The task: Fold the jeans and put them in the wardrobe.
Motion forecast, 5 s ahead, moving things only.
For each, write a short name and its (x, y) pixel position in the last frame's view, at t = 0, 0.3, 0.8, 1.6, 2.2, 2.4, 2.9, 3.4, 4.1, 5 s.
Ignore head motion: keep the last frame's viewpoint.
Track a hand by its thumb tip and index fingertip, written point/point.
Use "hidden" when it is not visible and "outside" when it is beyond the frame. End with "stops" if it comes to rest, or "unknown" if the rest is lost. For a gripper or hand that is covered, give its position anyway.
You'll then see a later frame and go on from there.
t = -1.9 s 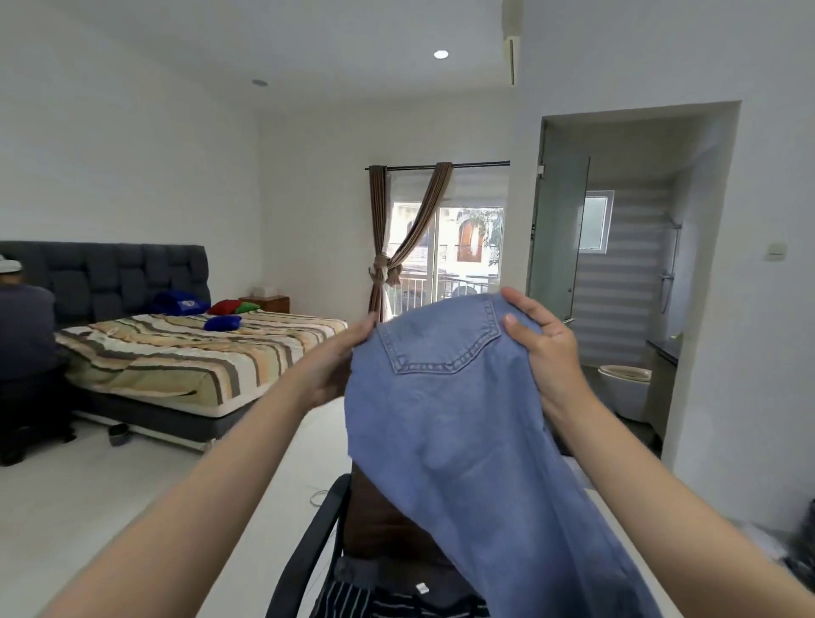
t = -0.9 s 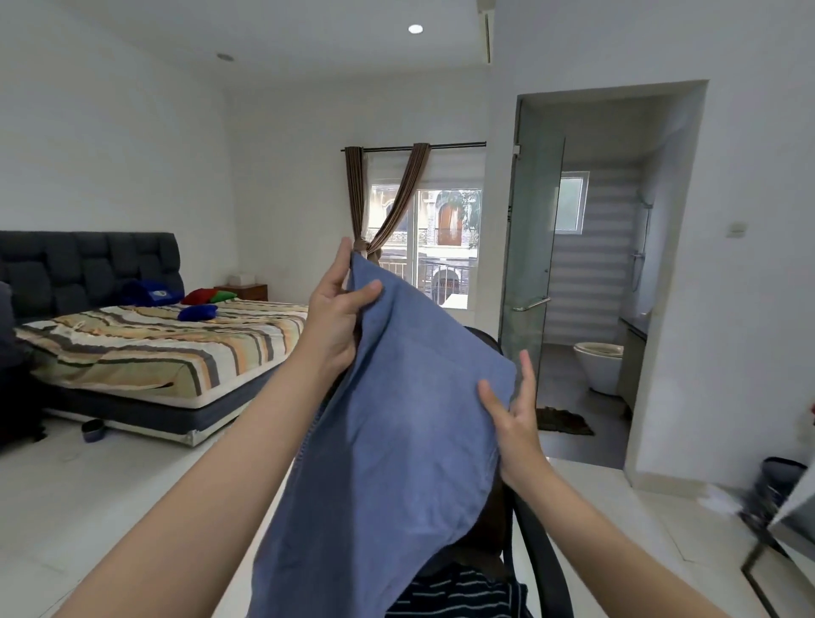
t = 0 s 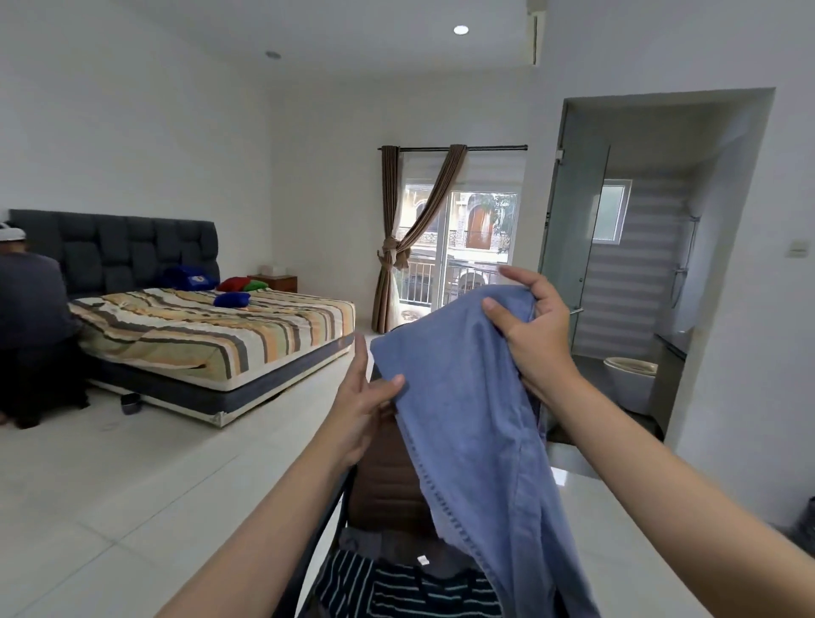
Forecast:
blue jeans: (478, 433) (465, 444) (439, 430) (492, 436) (493, 433) (500, 441) (443, 434) (493, 442) (514, 438) (463, 435)
left hand: (410, 378)/(370, 329) (415, 355)/(421, 322) (429, 293)/(430, 250) (383, 309)/(386, 285) (455, 300)/(442, 247) (450, 316)/(454, 261) (450, 283)/(448, 236) (401, 311)/(401, 270) (436, 341)/(433, 302) (437, 283)/(440, 244)
right hand: (484, 302)/(499, 270) (499, 321)/(523, 284) (545, 349)/(572, 330) (523, 273)/(528, 249) (583, 270)/(588, 251) (574, 281)/(590, 261) (548, 354)/(570, 313) (542, 290)/(538, 272) (538, 292)/(548, 264) (540, 318)/(554, 278)

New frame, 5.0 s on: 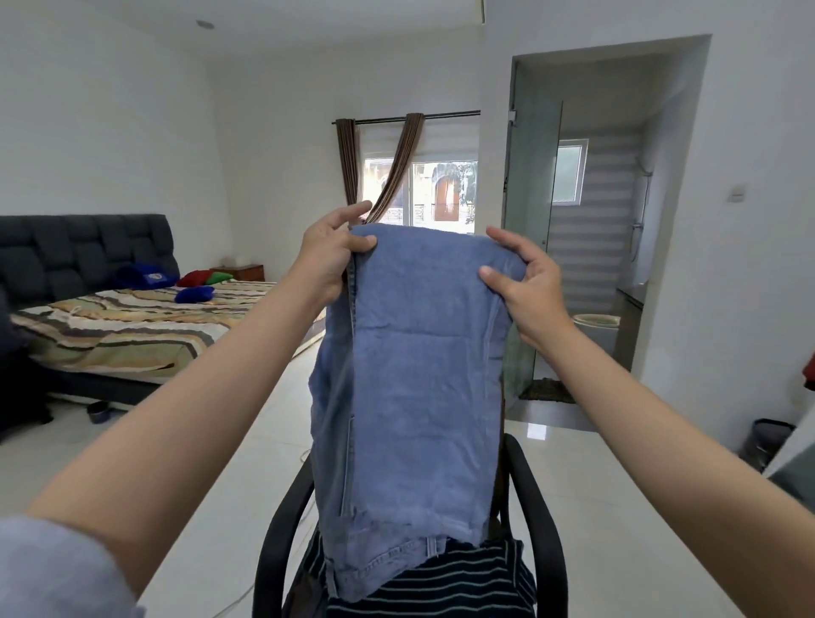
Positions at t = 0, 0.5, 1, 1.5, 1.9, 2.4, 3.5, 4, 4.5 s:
blue jeans: (414, 395) (426, 360) (388, 387) (378, 373) (417, 367) (454, 390) (462, 375) (386, 369) (402, 368)
left hand: (375, 248)/(375, 208) (383, 246)/(372, 208) (391, 225)/(393, 191) (348, 226)/(352, 195) (335, 237)/(335, 211) (347, 323)/(332, 284) (397, 259)/(393, 231) (415, 200)/(420, 161) (303, 208)/(297, 180)
right hand: (479, 273)/(489, 232) (473, 240)/(481, 194) (503, 276)/(531, 232) (454, 290)/(458, 254) (458, 246)/(456, 200) (461, 261)/(454, 209) (531, 258)/(536, 202) (438, 402)/(505, 338) (446, 322)/(436, 285)

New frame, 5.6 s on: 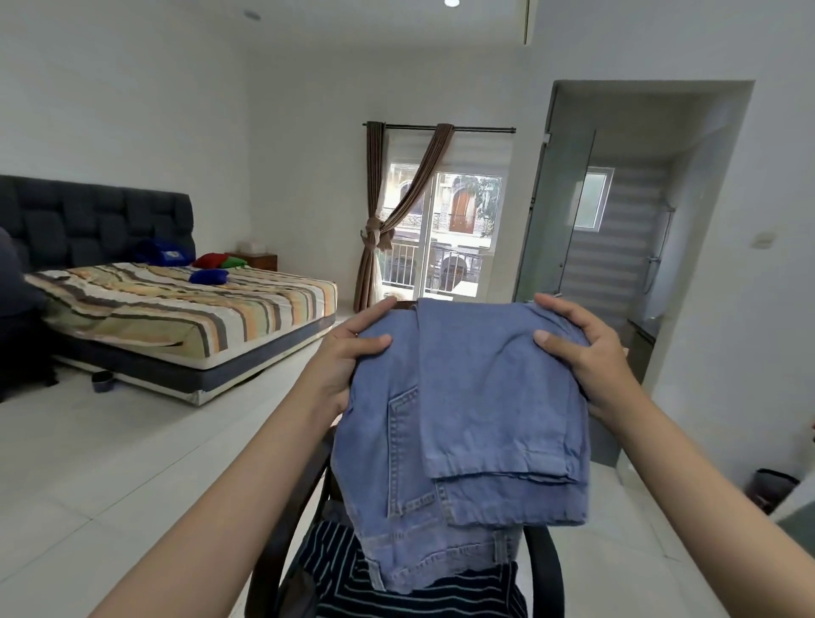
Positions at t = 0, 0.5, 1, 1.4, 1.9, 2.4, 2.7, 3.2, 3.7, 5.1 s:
blue jeans: (458, 433) (419, 443) (437, 447) (448, 428) (457, 428) (461, 420) (451, 432) (460, 466) (452, 457) (285, 522)
left hand: (393, 343)/(400, 301) (388, 331)/(390, 266) (374, 374)/(386, 276) (353, 304)/(379, 290) (371, 343)/(369, 312) (382, 333)/(374, 306) (379, 335)/(371, 306) (375, 354)/(368, 332) (380, 370)/(366, 334) (270, 464)/(279, 420)
right hand: (535, 338)/(534, 299) (527, 375)/(555, 330) (510, 363)/(534, 322) (539, 330)/(565, 295) (543, 356)/(555, 332) (544, 380)/(565, 331) (545, 396)/(573, 348) (527, 395)/(558, 341) (536, 421)/(538, 357) (326, 413)/(334, 385)

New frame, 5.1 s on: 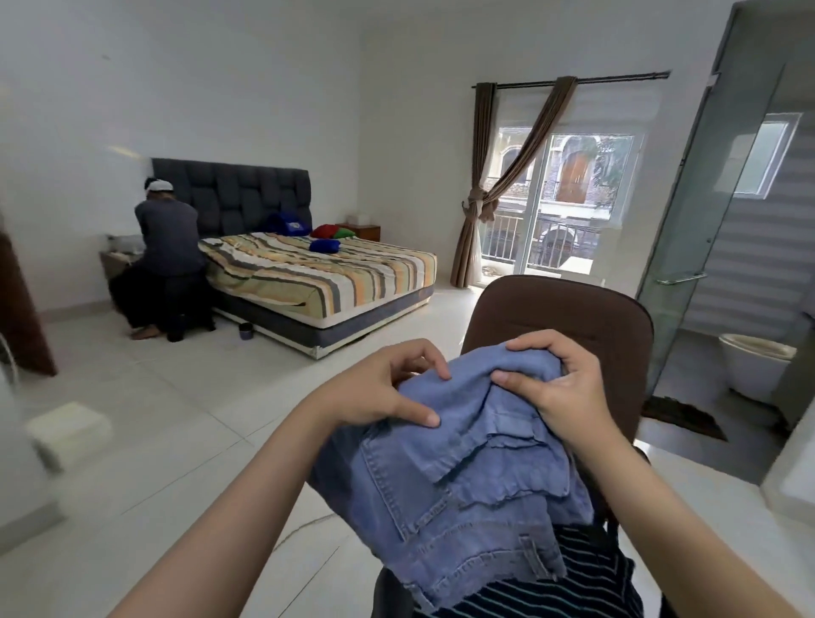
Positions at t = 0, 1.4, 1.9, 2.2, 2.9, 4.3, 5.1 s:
blue jeans: (458, 471) outside outside outside outside hidden hidden
left hand: (441, 418)/(447, 379) outside outside outside unknown
right hand: (495, 378)/(507, 353) (222, 586)/(192, 568) outside outside outside unknown

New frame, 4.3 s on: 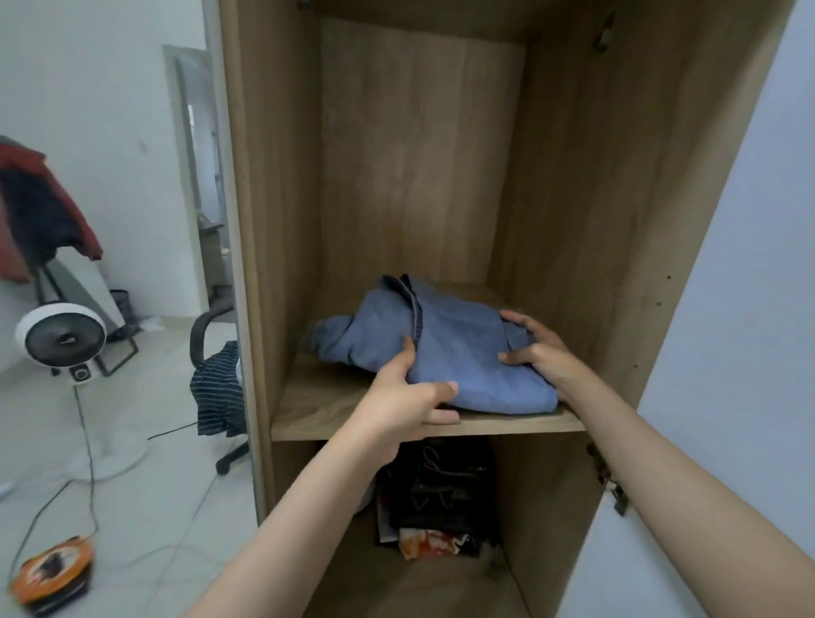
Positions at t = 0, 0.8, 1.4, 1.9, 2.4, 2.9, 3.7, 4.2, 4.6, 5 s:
blue jeans: (439, 350) (439, 356) (439, 354) (441, 362) (421, 334) (407, 307) (405, 297) (394, 317) (394, 317) hidden
left hand: (458, 383)/(440, 339) (373, 288)/(364, 296) (382, 305)/(373, 279) (428, 313)/(428, 281) (420, 323)/(401, 308) (422, 337)/(395, 298) (402, 333)/(397, 317) (494, 435)/(480, 382) unknown
right hand: (496, 361)/(494, 316) (478, 319)/(492, 288) (437, 354)/(430, 321) (446, 354)/(445, 321) (449, 336)/(455, 321) (431, 335)/(440, 311) (423, 336)/(439, 308) (545, 430)/(559, 379) unknown

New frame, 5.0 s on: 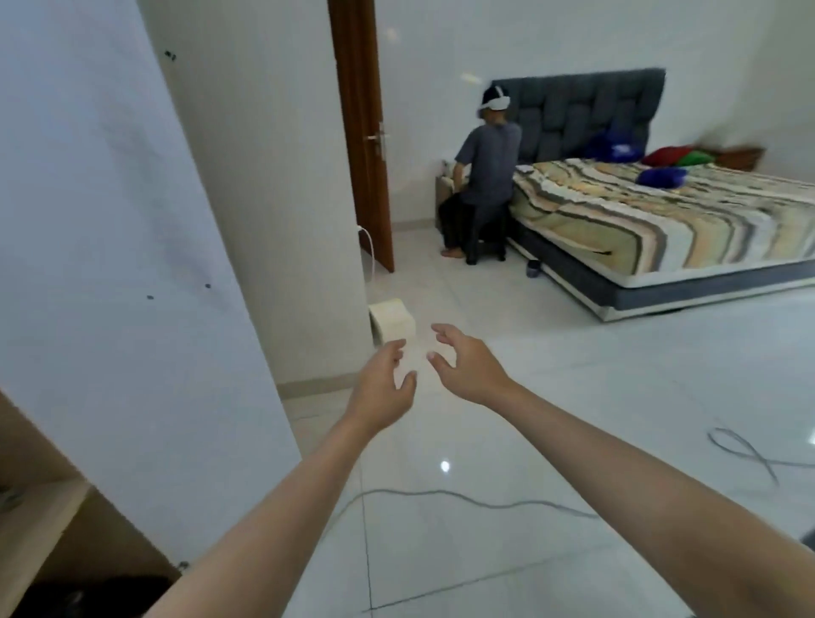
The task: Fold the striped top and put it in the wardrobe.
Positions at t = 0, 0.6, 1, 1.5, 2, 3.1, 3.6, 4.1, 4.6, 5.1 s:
left hand: (415, 372)/(403, 342) outside outside outside outside unknown
right hand: (428, 353)/(434, 325) outside outside outside outside unknown

